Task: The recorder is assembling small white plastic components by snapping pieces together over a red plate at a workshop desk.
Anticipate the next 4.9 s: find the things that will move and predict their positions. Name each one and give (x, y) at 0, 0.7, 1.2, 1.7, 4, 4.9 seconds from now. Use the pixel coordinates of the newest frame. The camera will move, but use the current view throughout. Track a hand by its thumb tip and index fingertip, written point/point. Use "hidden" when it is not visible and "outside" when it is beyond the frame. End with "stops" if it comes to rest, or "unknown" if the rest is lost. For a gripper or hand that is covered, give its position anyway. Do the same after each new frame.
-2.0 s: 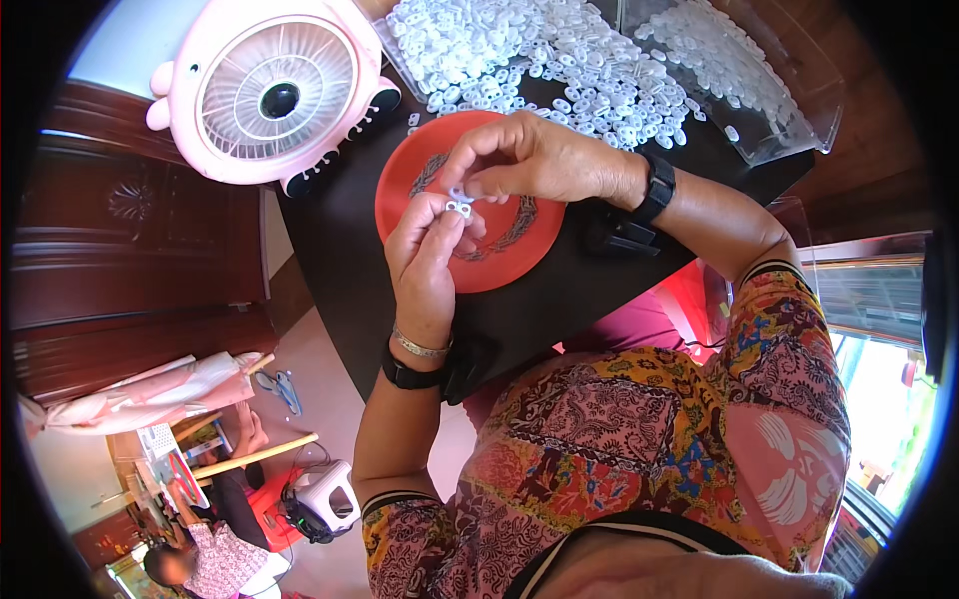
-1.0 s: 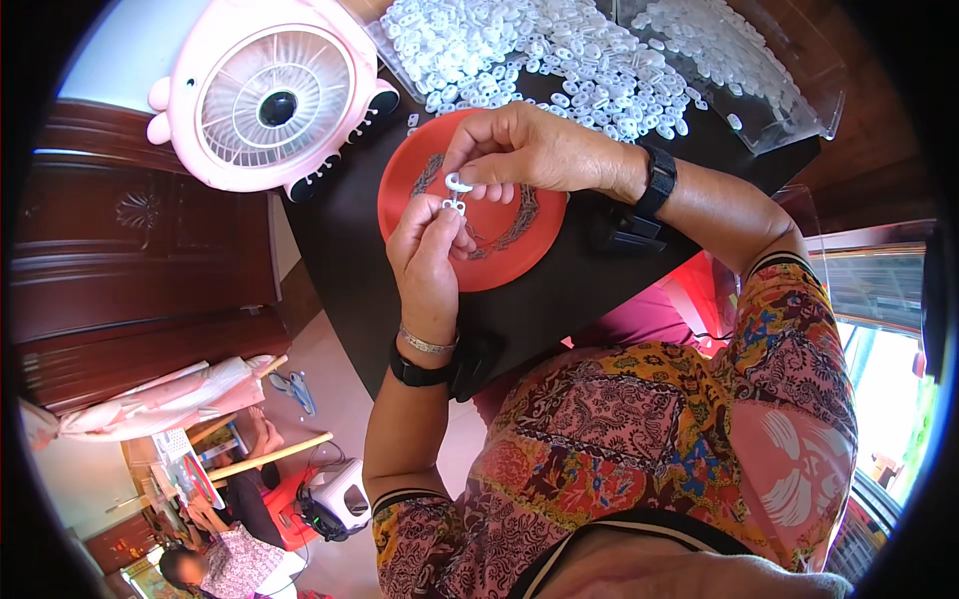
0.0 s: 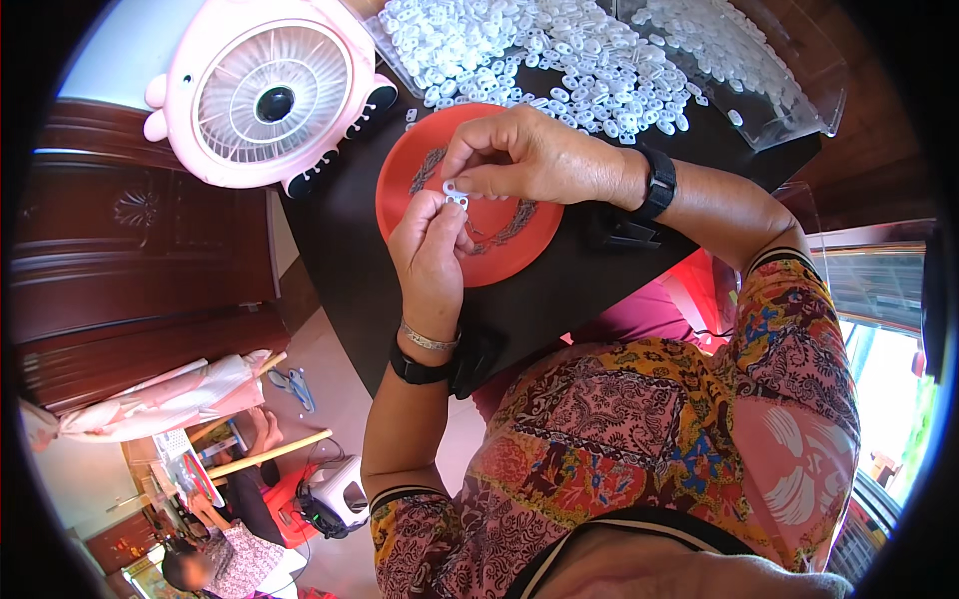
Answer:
left hand: (450, 204)/(460, 221) (443, 200)/(465, 200) (437, 201)/(467, 198) (436, 208)/(465, 215) stops
right hand: (461, 187)/(456, 183) (473, 224)/(454, 202) (473, 224)/(453, 198) (468, 230)/(462, 210) (542, 79)/(529, 73) (467, 196)/(461, 190)

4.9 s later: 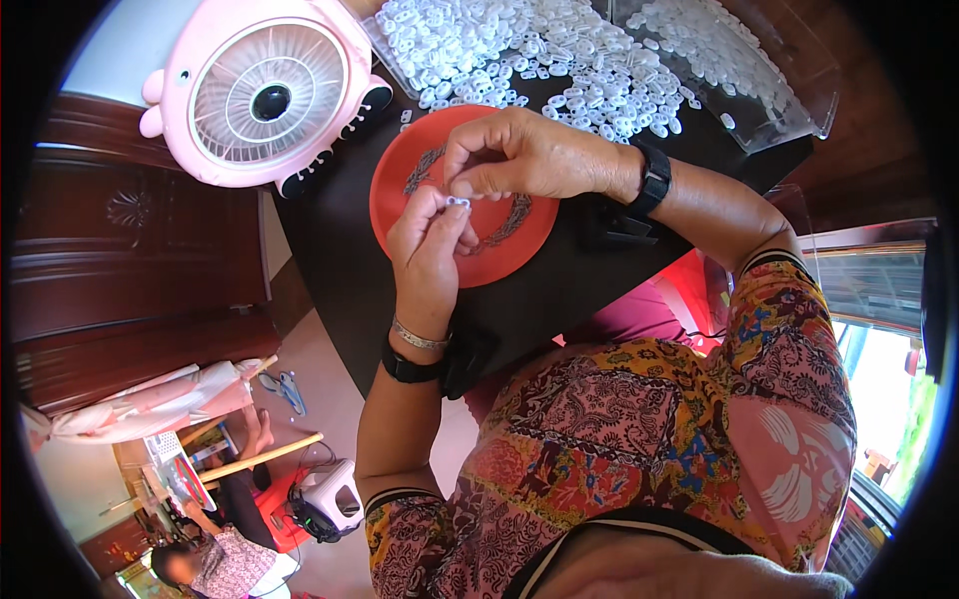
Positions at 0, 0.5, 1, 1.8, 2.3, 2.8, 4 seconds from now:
white plastic base piece with two holes: (458, 202) (435, 197) (442, 200) (464, 209) stops
left hand: (457, 202)/(465, 213) (434, 199)/(442, 209) (440, 203)/(450, 209) (462, 215)/(460, 217) stops
right hand: (464, 200)/(458, 194) (514, 220)/(508, 208) (473, 189)/(469, 186) (454, 190)/(472, 199) (458, 190)/(479, 201) (460, 196)/(477, 203) (454, 193)/(471, 197)

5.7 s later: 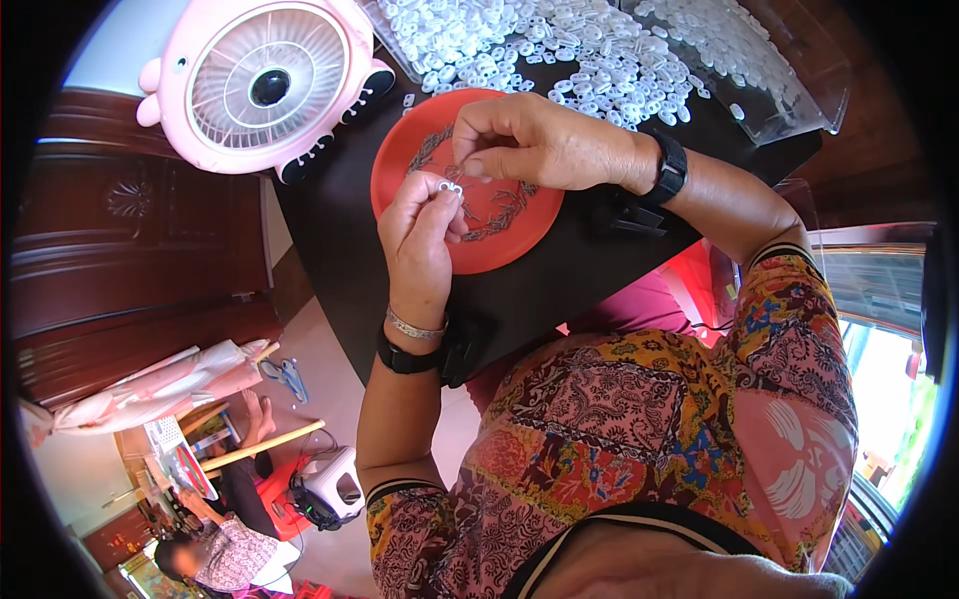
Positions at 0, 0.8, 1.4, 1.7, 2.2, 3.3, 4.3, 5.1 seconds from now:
white oval plastic cap: hidden hidden hidden hidden hidden (522, 71) (458, 164) (455, 160)
left hand: (449, 192)/(457, 199) (460, 194)/(465, 205) (464, 197)/(467, 210) (464, 200)/(465, 211) (448, 189)/(459, 197) (439, 190)/(451, 194) (430, 183)/(448, 185) (442, 186)/(452, 199)
right hand: (467, 172)/(474, 168) (478, 177)/(482, 171) (482, 186)/(487, 177) (480, 191)/(484, 184) (480, 128)/(475, 118) (538, 69)/(537, 61) (467, 162)/(445, 156) (465, 160)/(445, 153)

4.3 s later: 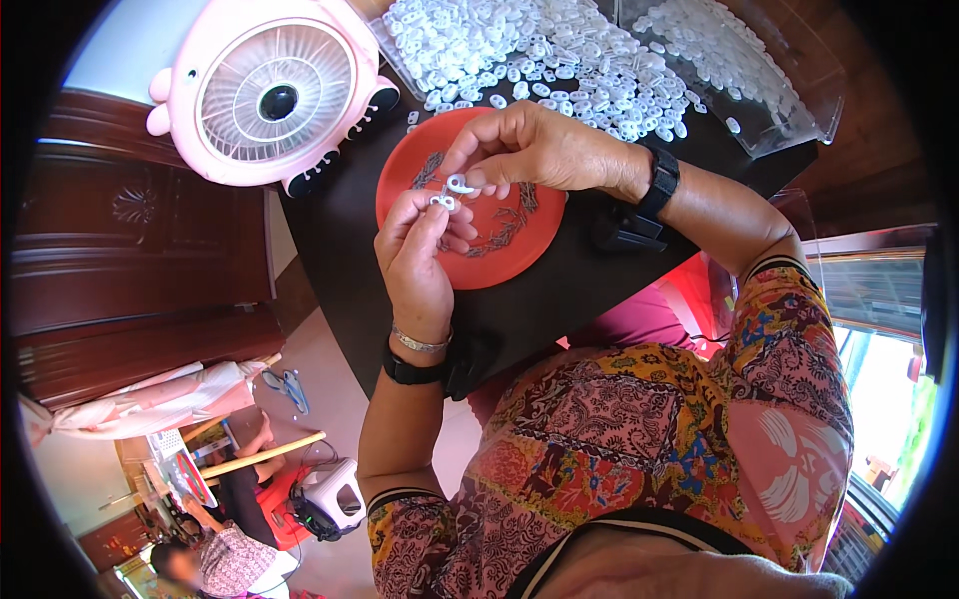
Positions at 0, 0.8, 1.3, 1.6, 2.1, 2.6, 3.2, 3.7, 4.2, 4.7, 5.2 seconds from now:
white plastic base piece with two holes: (442, 202) (452, 203) (455, 203) (456, 205) (459, 206) (463, 205) (462, 214) (455, 205) (461, 173) hidden hidden
white oval plastic cap: (462, 184) (458, 180) (458, 188) (453, 196) (458, 199) (463, 201) (462, 210) (455, 202) (463, 169) hidden hidden
left hand: (435, 203)/(452, 205) (446, 205)/(456, 218) (450, 206)/(460, 219) (450, 207)/(460, 220) (441, 199)/(462, 205) (440, 200)/(465, 204) (440, 212)/(472, 219) (432, 205)/(458, 210) (422, 212)/(449, 221) (279, 218)/(341, 210) unknown
right hand: (470, 183)/(449, 177) (468, 181)/(449, 174) (471, 192)/(455, 184) (469, 206)/(455, 195) (478, 221)/(454, 196) (476, 224)/(450, 196) (473, 237)/(454, 210) (465, 226)/(451, 197) (491, 184)/(471, 154) (544, 358)/(512, 335) (381, 508)/(405, 501)

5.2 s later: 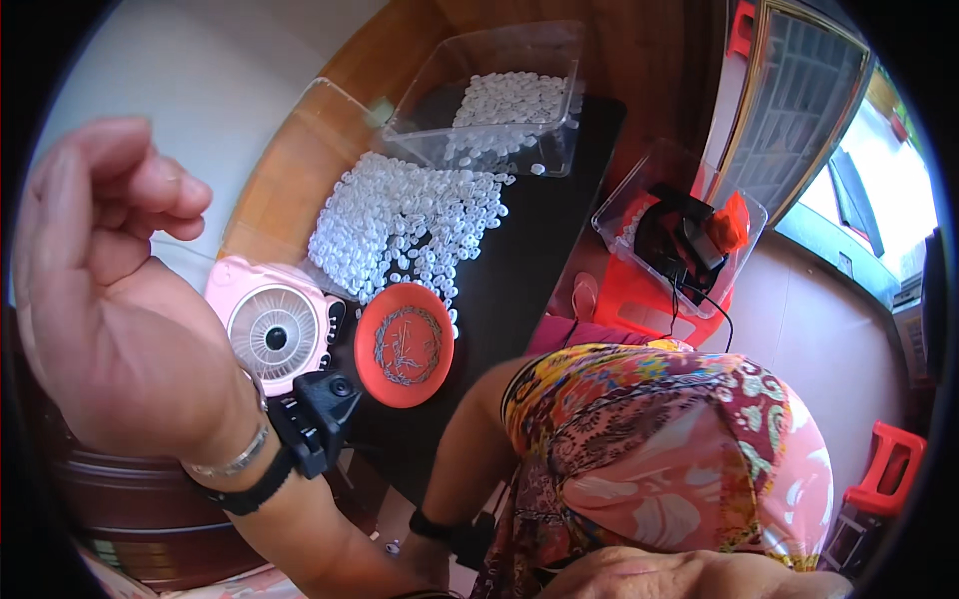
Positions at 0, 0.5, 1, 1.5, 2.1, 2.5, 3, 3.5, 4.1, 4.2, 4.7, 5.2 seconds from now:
left hand: (56, 202)/(130, 129) (160, 89)/(234, 51) (310, 30)/(378, 11) (292, 62)/(363, 32) (185, 139)/(235, 104) (229, 356)/(255, 354) (311, 388)/(335, 392) (319, 391)/(340, 391) (327, 390)/(344, 386) (333, 386)/(349, 383) (369, 361)/(381, 361) (369, 354)/(382, 357)
right hand: (421, 558)/(443, 553) (426, 561)/(449, 556) (438, 570)/(459, 563) (445, 568)/(466, 560) (454, 564)/(475, 552) (437, 232)/(448, 209) (524, 100)/(512, 91) (504, 91)/(517, 94) (503, 74)/(516, 70) (492, 59)/(498, 57) (391, 148)/(382, 141) (404, 260)/(401, 254)

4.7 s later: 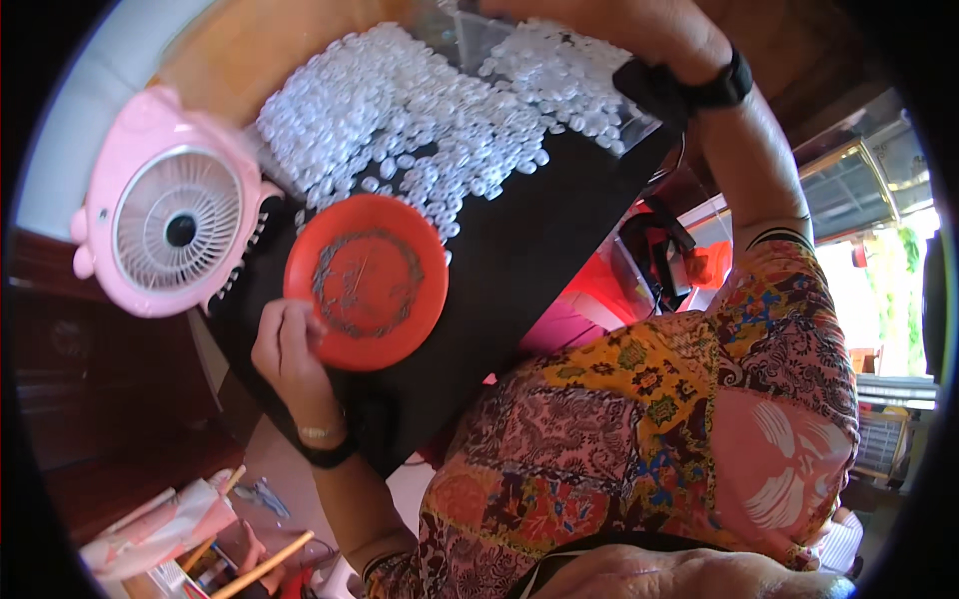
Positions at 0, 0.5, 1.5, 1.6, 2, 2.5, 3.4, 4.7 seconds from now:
white plastic base piece with two holes: hidden hidden (331, 295) (326, 295) (318, 300) (311, 298) (312, 303) (326, 313)
left hand: (292, 306)/(308, 309) (294, 295)/(311, 304) (327, 300)/(340, 303) (328, 301)/(340, 305) (317, 305)/(328, 311) (311, 302)/(322, 308) (310, 305)/(325, 309) (324, 317)/(341, 324)
right hand: (495, 0)/outside (375, 173)/(372, 164) (334, 286)/(321, 285) (333, 291)/(320, 287) (329, 258)/(326, 254) (377, 257)/(381, 241) (340, 265)/(338, 266) (310, 293)/(325, 302)

